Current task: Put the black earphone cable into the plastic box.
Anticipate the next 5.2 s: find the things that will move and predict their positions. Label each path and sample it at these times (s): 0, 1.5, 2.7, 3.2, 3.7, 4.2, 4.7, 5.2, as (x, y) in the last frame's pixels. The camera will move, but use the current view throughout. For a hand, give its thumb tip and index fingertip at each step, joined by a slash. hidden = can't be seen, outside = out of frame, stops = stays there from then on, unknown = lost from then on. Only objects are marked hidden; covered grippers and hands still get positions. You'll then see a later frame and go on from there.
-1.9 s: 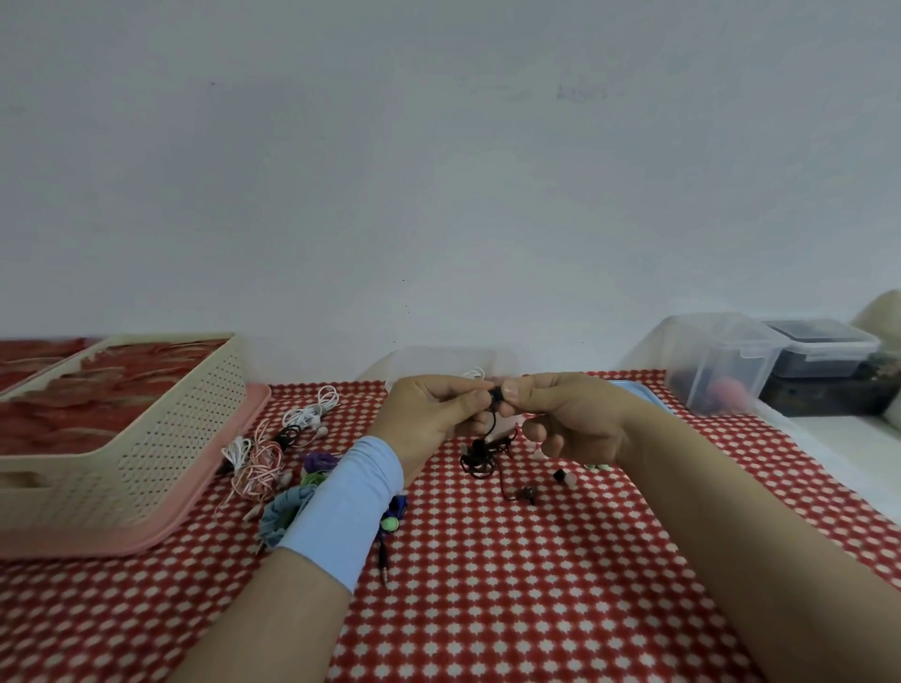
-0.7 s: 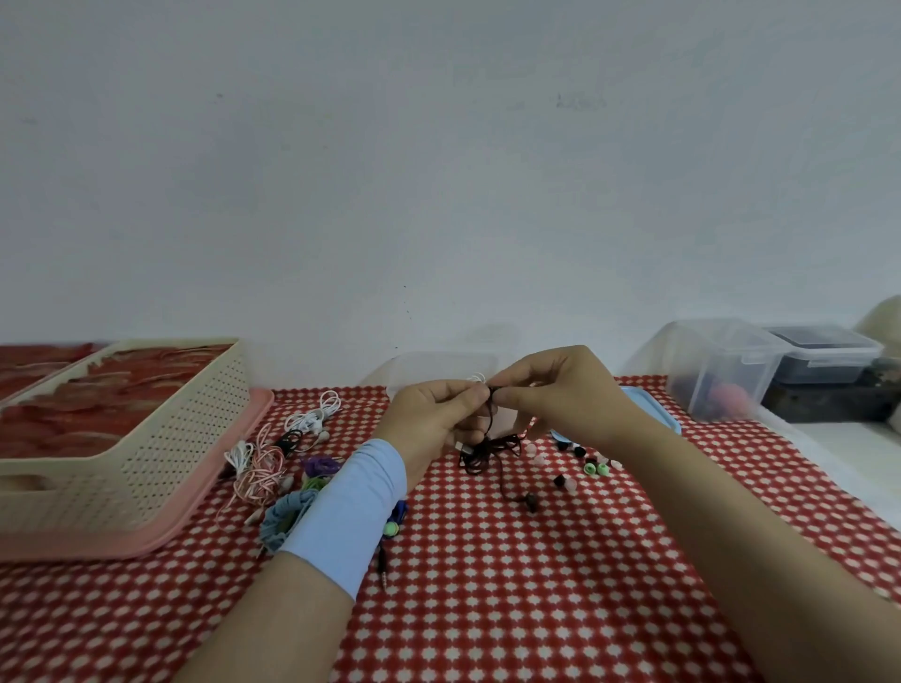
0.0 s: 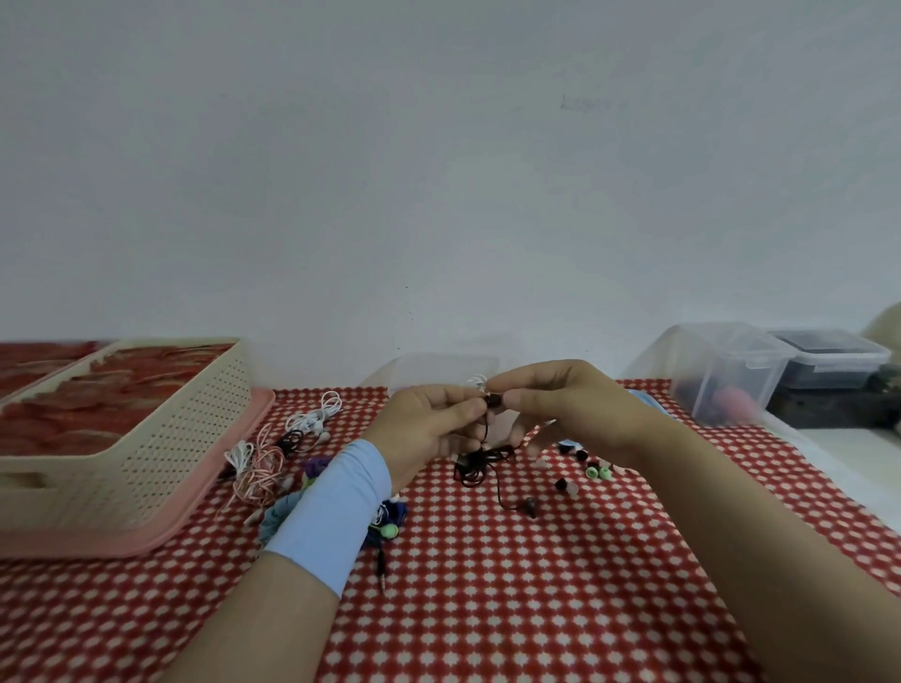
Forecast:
black earphone cable: (480, 459) (486, 475) (473, 489) (499, 465) (496, 465) (499, 466) (488, 458) (489, 465)
black ear tip: (562, 484) (562, 484) (532, 418) (504, 402) (501, 402) hidden hidden hidden
left hand: (480, 408)/(493, 404) (488, 431)/(487, 420) (517, 449)/(527, 439) (493, 411)/(500, 403) (494, 411)/(502, 406) (498, 414)/(503, 406) (490, 407)/(496, 402) (491, 410)/(494, 409)
right hand: (507, 398)/(487, 392) (502, 420)/(494, 403) (530, 410)/(530, 418) (508, 397)/(495, 407) (503, 394)/(487, 401) (502, 399)/(493, 405) (503, 392)/(496, 396) (503, 403)/(494, 395)

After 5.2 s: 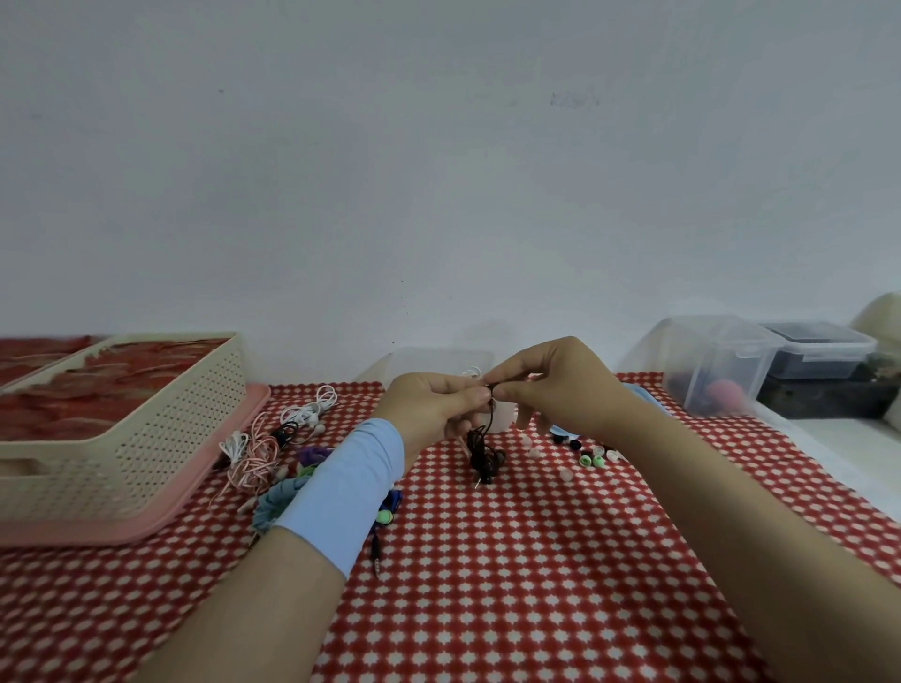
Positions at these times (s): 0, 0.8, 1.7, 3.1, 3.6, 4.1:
black earphone cable: (483, 452) (488, 467) (479, 447) (464, 462) (431, 353) (422, 375)
left hand: (485, 397)/(488, 398) (485, 406)/(491, 394) (481, 397)/(487, 390) (466, 445)/(466, 442) (428, 355)/(432, 337) (402, 371)/(411, 357)
right hand: (497, 390)/(487, 383) (497, 400)/(486, 397) (497, 385)/(485, 385) (475, 457)/(479, 437) (440, 345)/(448, 341) (439, 360)/(433, 364)

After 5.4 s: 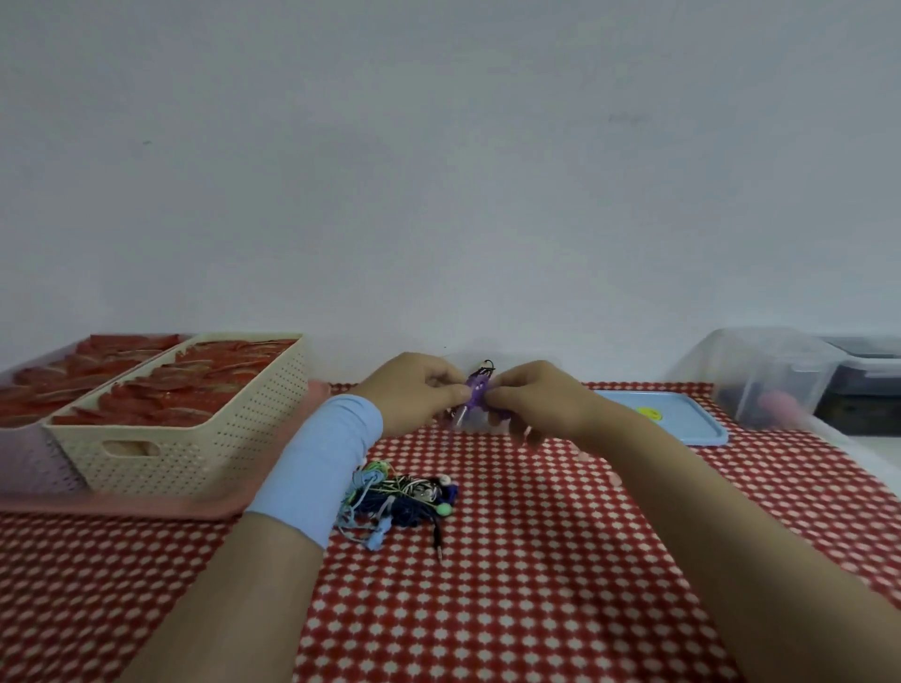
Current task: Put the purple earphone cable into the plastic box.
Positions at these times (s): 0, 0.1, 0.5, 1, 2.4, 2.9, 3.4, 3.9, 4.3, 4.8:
purple earphone cable: (474, 394) (500, 414) (551, 468) (562, 487) (521, 473) (532, 469) (553, 462) (548, 465) (553, 467) (556, 468)
left hand: (469, 389)/(473, 394) (501, 397)/(503, 411) (554, 444)/(539, 461) (596, 477)/(605, 466) (558, 451)/(575, 430) (560, 426)/(567, 415) (552, 407)/(567, 398) (555, 414)/(565, 412) (562, 420)/(571, 414) (564, 416)/(573, 413)
right hand: (485, 393)/(485, 417) (520, 399)/(526, 423) (582, 449)/(585, 461) (641, 423)/(627, 424) (602, 453)/(592, 447) (583, 415)/(579, 418) (575, 405)/(562, 406) (574, 407)/(561, 410) (579, 415)/(562, 414) (584, 412)/(568, 413)

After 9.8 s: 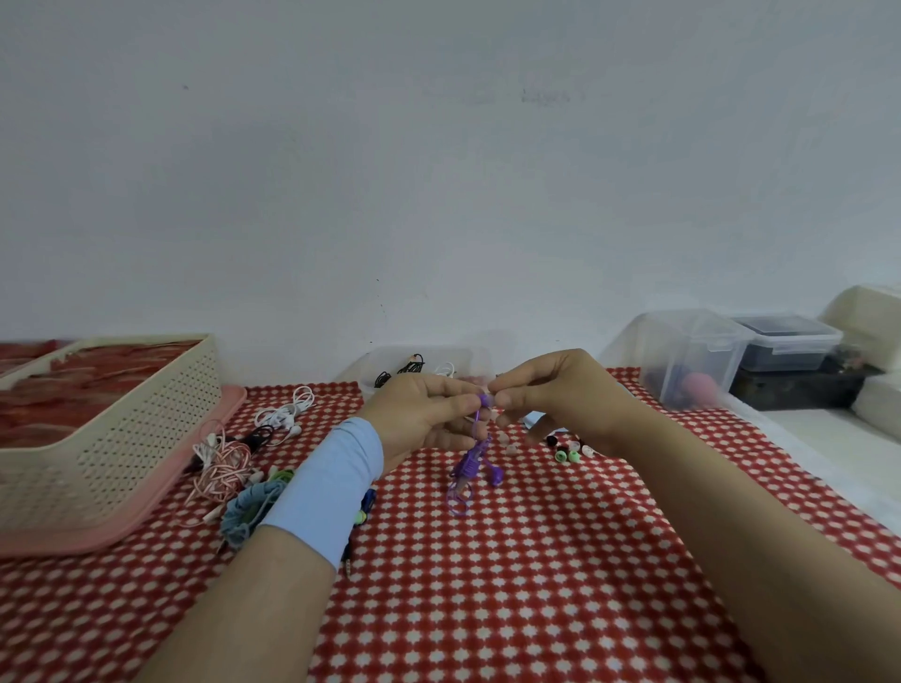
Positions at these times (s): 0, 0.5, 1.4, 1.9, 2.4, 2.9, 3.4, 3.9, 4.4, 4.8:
purple earphone cable: (469, 462) (468, 464) (470, 463) (469, 463) (466, 466) (434, 472) (418, 478) (468, 467) (489, 444) (490, 454)
left hand: (479, 403)/(489, 399) (479, 412)/(488, 403) (476, 407)/(482, 397) (475, 402)/(479, 393) (472, 406)/(474, 404) (421, 433)/(435, 441) (450, 449)/(463, 441) (479, 421)/(480, 402) (478, 395)/(496, 389) (479, 406)/(491, 393)
right hand: (496, 399)/(491, 395) (497, 411)/(488, 406) (490, 404)/(482, 394) (481, 399)/(480, 394) (499, 399)/(497, 399) (504, 449)/(494, 443) (497, 433)/(487, 430) (493, 416)/(488, 410) (497, 403)/(486, 399) (498, 401)/(484, 397)

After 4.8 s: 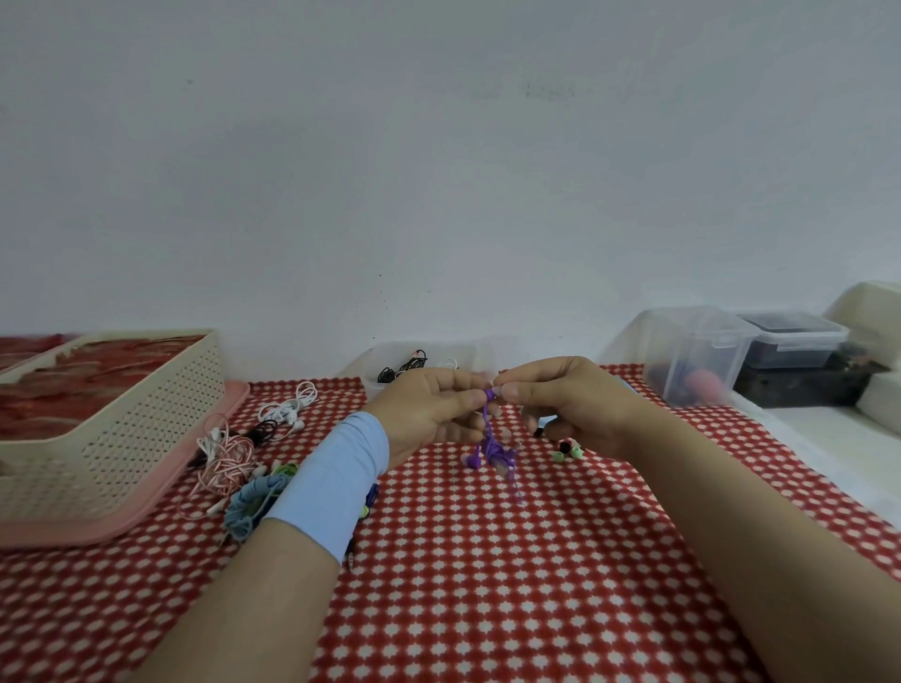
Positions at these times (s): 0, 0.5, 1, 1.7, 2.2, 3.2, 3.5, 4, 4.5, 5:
purple earphone cable: (493, 449) (483, 454) (482, 461) (478, 437) (472, 436) (493, 454) (484, 465) (482, 448) (482, 438) (489, 457)
left hand: (481, 401)/(493, 389) (482, 407)/(494, 398) (482, 413)/(494, 406) (475, 389)/(488, 402) (473, 393)/(488, 400) (484, 406)/(495, 402) (486, 417)/(493, 409) (477, 405)/(483, 397) (476, 395)/(485, 389) (480, 408)/(492, 404)
right hand: (501, 396)/(487, 392) (499, 405)/(485, 402) (496, 417)/(494, 414) (487, 400)/(482, 395) (488, 388)/(479, 385) (494, 403)/(486, 400) (499, 415)/(493, 412) (494, 392)/(484, 388) (495, 378)/(482, 385) (494, 404)/(483, 404)

